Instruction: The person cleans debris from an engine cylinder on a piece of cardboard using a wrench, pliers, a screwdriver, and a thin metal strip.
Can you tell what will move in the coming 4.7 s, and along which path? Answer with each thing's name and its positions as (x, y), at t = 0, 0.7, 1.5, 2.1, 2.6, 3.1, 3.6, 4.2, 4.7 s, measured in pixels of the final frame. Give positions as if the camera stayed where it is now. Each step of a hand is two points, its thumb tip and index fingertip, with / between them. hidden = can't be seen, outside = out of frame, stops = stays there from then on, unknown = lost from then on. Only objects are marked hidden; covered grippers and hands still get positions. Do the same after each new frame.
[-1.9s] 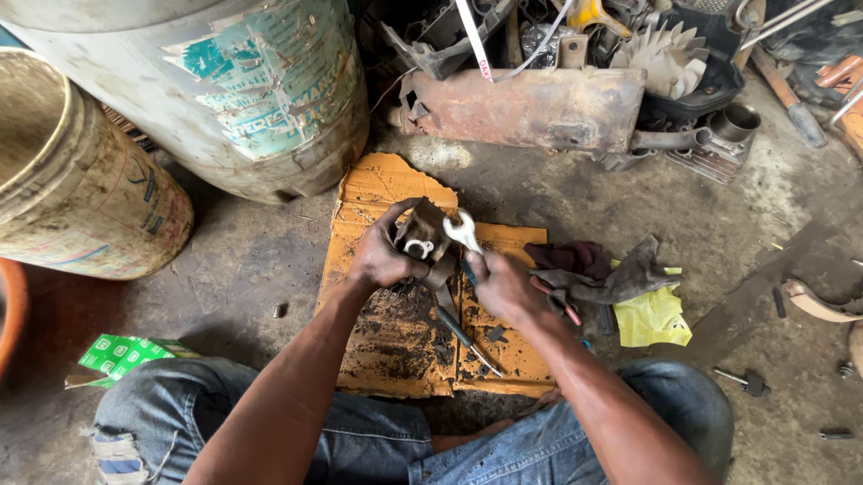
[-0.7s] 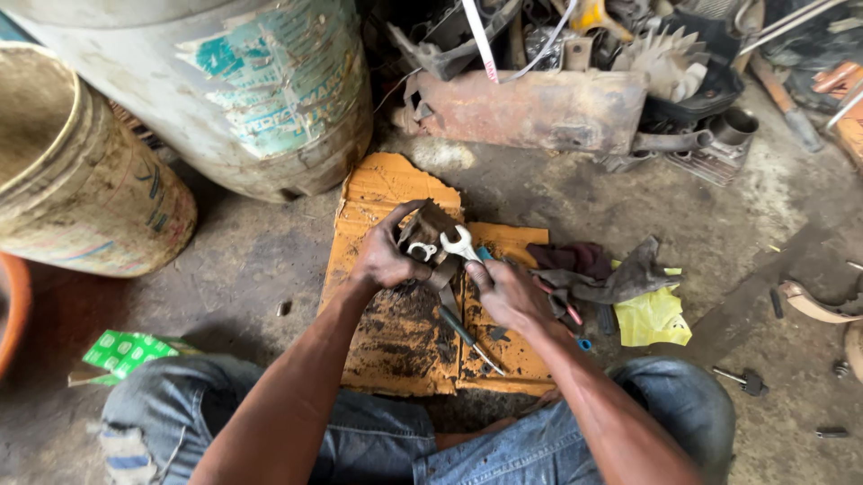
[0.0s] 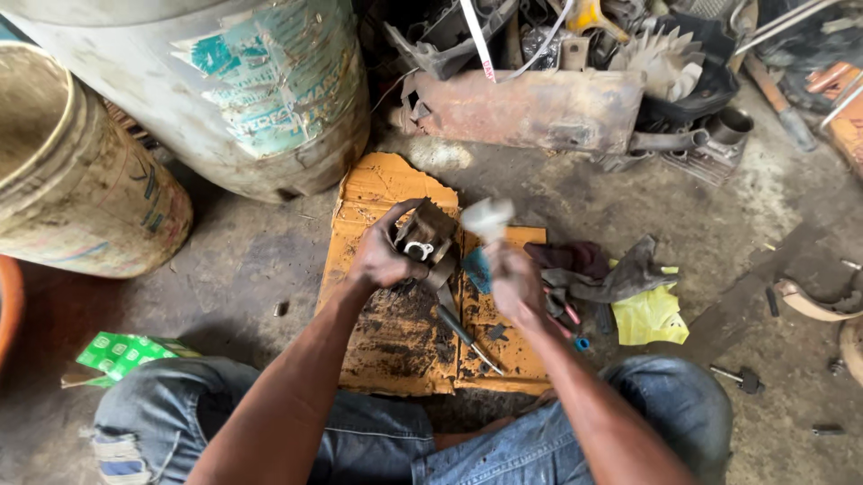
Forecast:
finned metal engine cylinder: (426, 238) (425, 237) (429, 236) (427, 238) (426, 237) (429, 239) (448, 241) (408, 230) (422, 247)
large open-end wrench: (498, 248) (470, 252) (504, 233) (472, 219) (459, 229) (469, 216) (515, 216) (501, 211) (504, 244)
left hand: (431, 269)/(422, 198) (431, 272)/(426, 200) (429, 274)/(423, 201) (431, 273)/(424, 202) (433, 272)/(423, 206) (436, 273)/(424, 207) (464, 281)/(463, 234) (423, 263)/(404, 203) (433, 298)/(439, 231)
right hand: (478, 264)/(475, 277) (470, 250)/(478, 272) (502, 241)/(489, 241) (483, 238)/(472, 225) (460, 237)/(474, 254) (476, 240)/(464, 237) (514, 222)/(518, 222) (507, 221)/(503, 215) (508, 249)/(513, 246)

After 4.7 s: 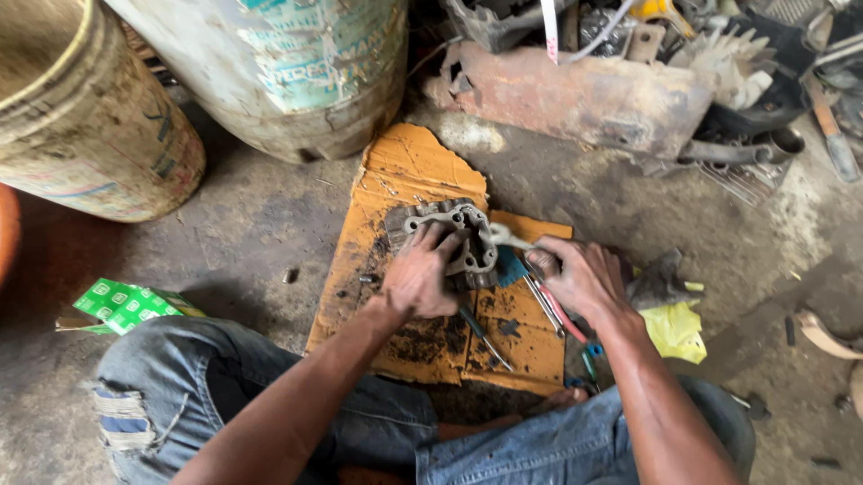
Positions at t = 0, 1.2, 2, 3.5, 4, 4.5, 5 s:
large open-end wrench: (529, 247) (521, 287) (538, 256) (529, 304) stops
green-handled screwdriver: (484, 337) (484, 337) (484, 337) (500, 344) (502, 330) (541, 201) (510, 215)
left hand: (451, 296)/(465, 226) (444, 323)/(445, 221) (445, 251)/(440, 227) (404, 205)/(400, 220) (413, 211)/(411, 220) (409, 211)/(415, 230) (418, 210)/(420, 223)
right hand: (535, 253)/(538, 250) (537, 287)/(522, 286) (533, 253)/(533, 249) (471, 317)/(464, 309) (499, 315)/(499, 301) (547, 192)/(540, 195) (522, 189)/(519, 196)

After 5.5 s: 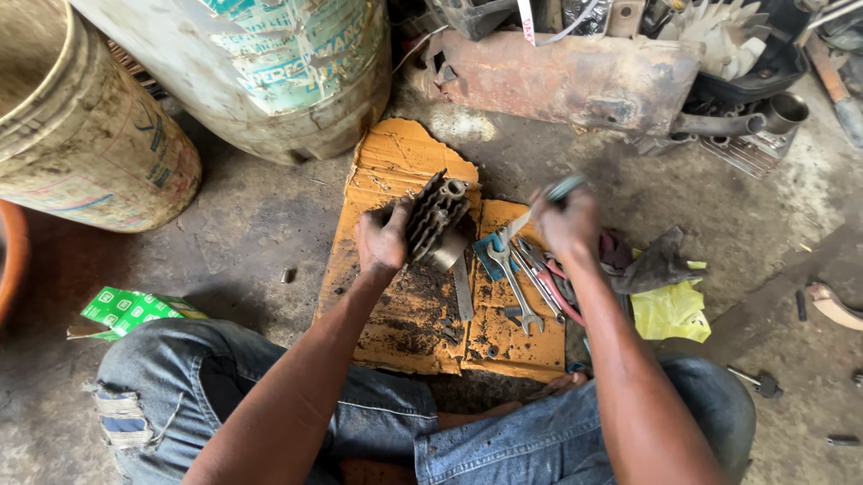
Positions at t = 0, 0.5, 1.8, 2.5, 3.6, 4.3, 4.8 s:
green-handled screwdriver: (537, 207) (438, 307) stops
slim combination wrench: (537, 283) hidden (474, 218) (475, 223) (512, 201) (510, 239) (472, 231)
left hand: (402, 203)/(409, 216) (403, 201)/(410, 228) (407, 202)/(411, 216) (425, 215)/(418, 225) (429, 217)/(428, 230) (430, 220)/(425, 231) (426, 218)/(420, 232)
right hand: (524, 202)/(527, 205) (544, 273)/(547, 277) (465, 214)/(457, 203) (467, 224)/(466, 244) (470, 225)/(473, 221) (486, 237)/(470, 219) (475, 228)/(460, 210)

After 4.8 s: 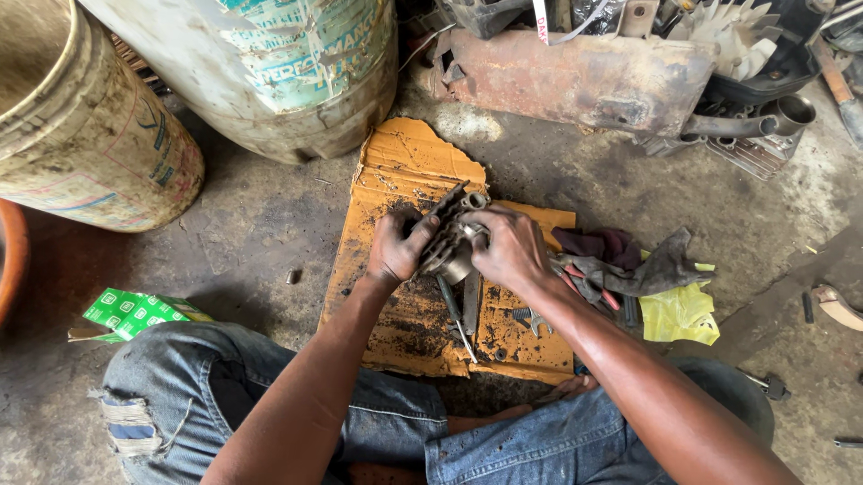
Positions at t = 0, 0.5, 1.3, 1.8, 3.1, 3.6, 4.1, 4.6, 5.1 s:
slim combination wrench: (480, 236) (474, 229) (483, 228) (485, 234) (504, 236) (495, 235) (515, 226) (514, 227) (525, 219)
right hand: (483, 234)/(468, 215) (480, 233)/(461, 220) (471, 235)/(475, 227) (473, 227)/(466, 218) (469, 239)/(469, 226) (463, 239)/(472, 235) (484, 232)/(486, 224) (469, 236)/(472, 222) (493, 227)/(491, 220)

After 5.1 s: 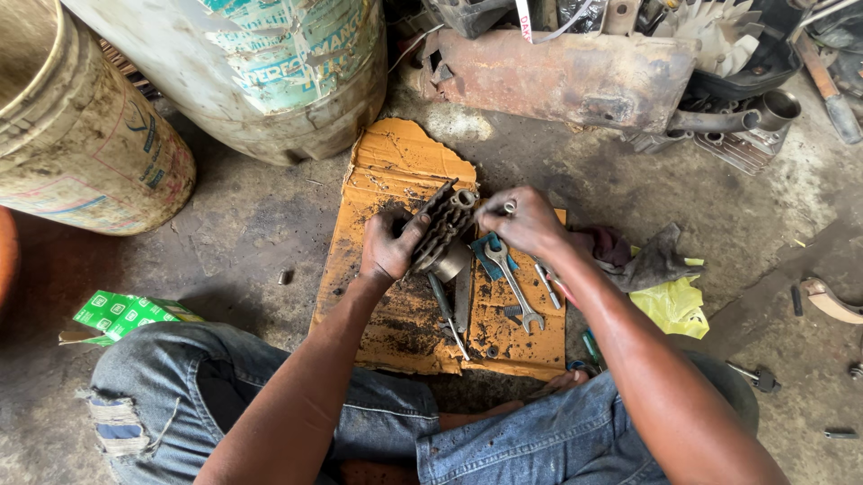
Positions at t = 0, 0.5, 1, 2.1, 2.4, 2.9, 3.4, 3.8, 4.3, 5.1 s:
finned metal engine cylinder: (440, 230) (440, 230) (438, 230) (408, 239) (405, 238) (404, 239) (412, 256) stops
green-handled screwdriver: (448, 315) (448, 315) (448, 313) (450, 189) (441, 187) (436, 186) (432, 192) (432, 200) (427, 202) (422, 204)
slim combination wrench: (506, 209) (535, 283) (536, 315) stops
red-handled pliers: (562, 286) (562, 286) (562, 286) (562, 286) (562, 286) (562, 286) (562, 286) (562, 286) (568, 311) (517, 215)
left hand: (426, 219)/(419, 230) (420, 218)/(417, 230) (415, 216)/(413, 227) (422, 268)/(398, 193) (418, 266)/(395, 195) (416, 267)/(393, 196) (439, 205)/(433, 198) stops
right hand: (483, 224)/(482, 216) (528, 214)/(513, 221) (437, 300)/(464, 296) (457, 161)/(462, 158) (449, 163)/(459, 161) (438, 166)/(451, 164) (451, 198)/(472, 163) (553, 277)/(563, 260) (564, 301)/(577, 257) (523, 171)/(507, 136)

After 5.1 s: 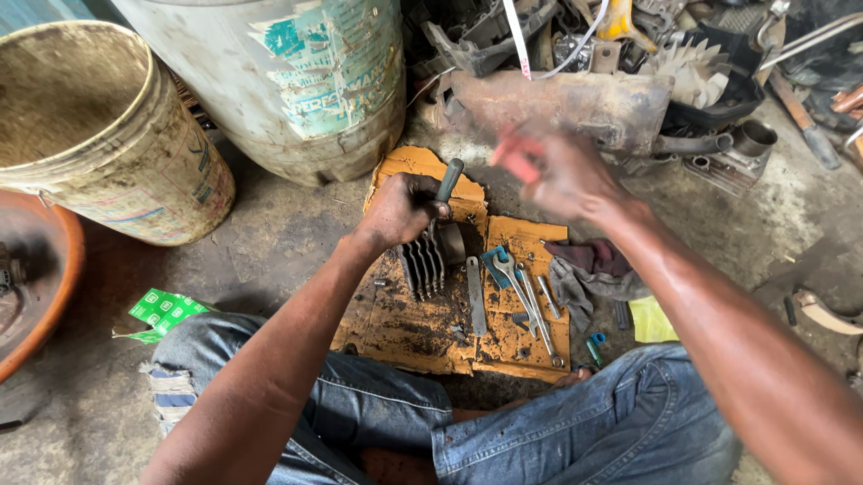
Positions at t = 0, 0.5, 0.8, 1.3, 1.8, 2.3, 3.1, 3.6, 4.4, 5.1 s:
green-handled screwdriver: (441, 199) (433, 206) (425, 201) (414, 198) (414, 204) (427, 209) (434, 201) (431, 193) (436, 208) (433, 194)
red-handled pliers: (510, 156) (481, 150) (475, 152) (485, 161) (405, 114) (401, 175) (428, 161) (495, 171) (444, 173) (486, 151)
left hand: (446, 208)/(442, 205) (434, 211)/(425, 216) (427, 200)/(429, 200) (417, 204)/(420, 202) (422, 213)/(424, 205) (422, 216)/(432, 211) (431, 211)/(435, 203) (434, 195)/(433, 200) (429, 215)/(438, 197) (433, 198)/(440, 194)
right hand: (521, 179)/(508, 151) (514, 181)/(484, 146) (512, 186)/(497, 152) (526, 194)/(510, 153) (459, 157)/(427, 83) (436, 163)/(414, 140) (491, 184)/(453, 144) (532, 204)/(508, 158) (487, 174)/(465, 158) (529, 187)/(507, 141)

